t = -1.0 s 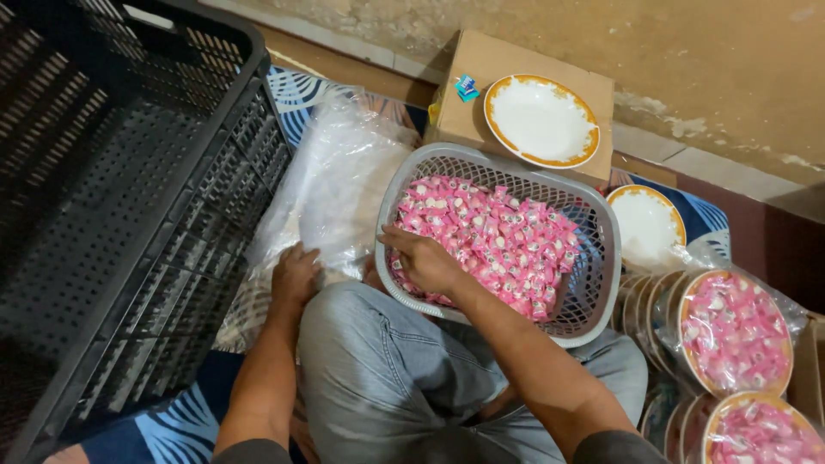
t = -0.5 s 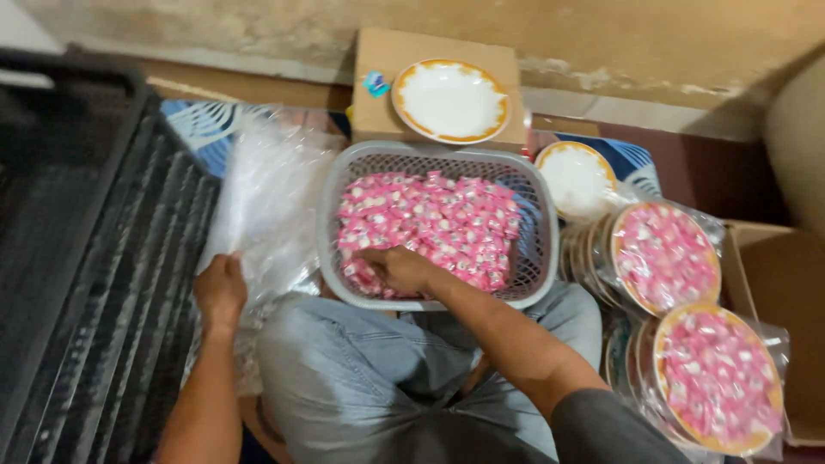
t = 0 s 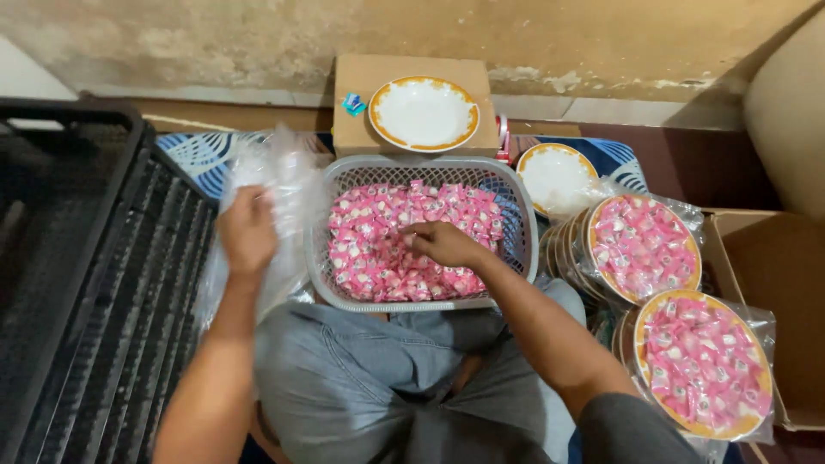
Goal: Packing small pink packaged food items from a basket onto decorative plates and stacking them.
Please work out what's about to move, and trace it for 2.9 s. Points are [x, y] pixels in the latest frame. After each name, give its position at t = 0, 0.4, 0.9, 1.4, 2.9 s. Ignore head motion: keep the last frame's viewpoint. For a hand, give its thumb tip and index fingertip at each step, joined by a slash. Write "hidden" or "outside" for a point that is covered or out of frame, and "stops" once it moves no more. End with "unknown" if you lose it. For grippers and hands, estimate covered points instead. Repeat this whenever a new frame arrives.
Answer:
clear plastic bag: [277, 204] [382, 199] [365, 210] [373, 213] [349, 185]
left hand: [265, 201]/[268, 198] [388, 209]/[377, 199] [371, 253]/[345, 247] [337, 248]/[338, 242] [324, 204]/[330, 189]
right hand: [412, 242]/[402, 230] [403, 220]/[412, 177] [421, 204]/[412, 198] [434, 215]/[428, 208] [413, 201]/[414, 199]

